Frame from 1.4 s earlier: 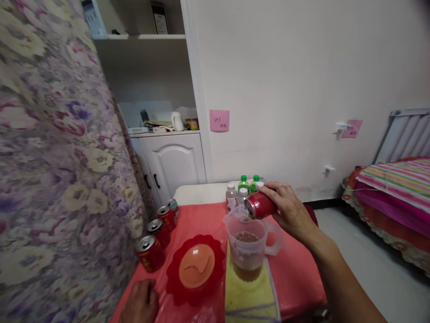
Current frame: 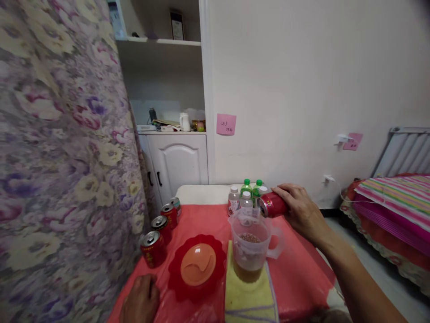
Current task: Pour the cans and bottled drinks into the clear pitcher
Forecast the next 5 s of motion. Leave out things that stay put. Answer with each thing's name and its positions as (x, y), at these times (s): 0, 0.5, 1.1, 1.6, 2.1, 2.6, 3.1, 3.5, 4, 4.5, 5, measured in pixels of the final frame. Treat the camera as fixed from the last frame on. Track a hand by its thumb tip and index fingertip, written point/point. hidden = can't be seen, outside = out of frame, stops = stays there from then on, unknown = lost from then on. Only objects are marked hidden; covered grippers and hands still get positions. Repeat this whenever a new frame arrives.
red drink can: (274, 205) (276, 197) (271, 199) (270, 198) (269, 198) (267, 199) (264, 202) (260, 204) (256, 208) (252, 210) (251, 209)
right hand: (286, 205)/(272, 189) (288, 199)/(276, 182) (283, 199)/(269, 184) (283, 196)/(268, 183) (283, 196)/(266, 182) (280, 196)/(263, 184) (276, 198)/(261, 187) (275, 200)/(255, 190) (268, 200)/(249, 194) (259, 203)/(243, 198) (257, 204)/(243, 200)

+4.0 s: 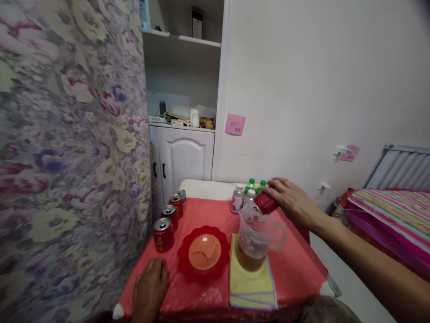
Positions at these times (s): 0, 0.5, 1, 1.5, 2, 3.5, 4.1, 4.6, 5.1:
red drink can: (266, 202) (262, 203) (262, 202) (262, 207) (267, 206) (278, 201) (249, 275) (237, 286) (213, 298)
left hand: (161, 267)/(165, 268) (161, 267)/(165, 268) (161, 267)/(165, 268) (161, 267)/(165, 268) (161, 267)/(165, 269) (161, 269)/(165, 270) (162, 267)/(165, 266) (214, 295)/(212, 276) (221, 314)/(210, 278)
right hand: (277, 196)/(260, 189) (269, 197)/(255, 192) (267, 198)/(254, 193) (268, 201)/(254, 196) (274, 201)/(259, 195) (278, 213)/(275, 191) (256, 317)/(239, 256) outside/(228, 270) outside/(222, 279)

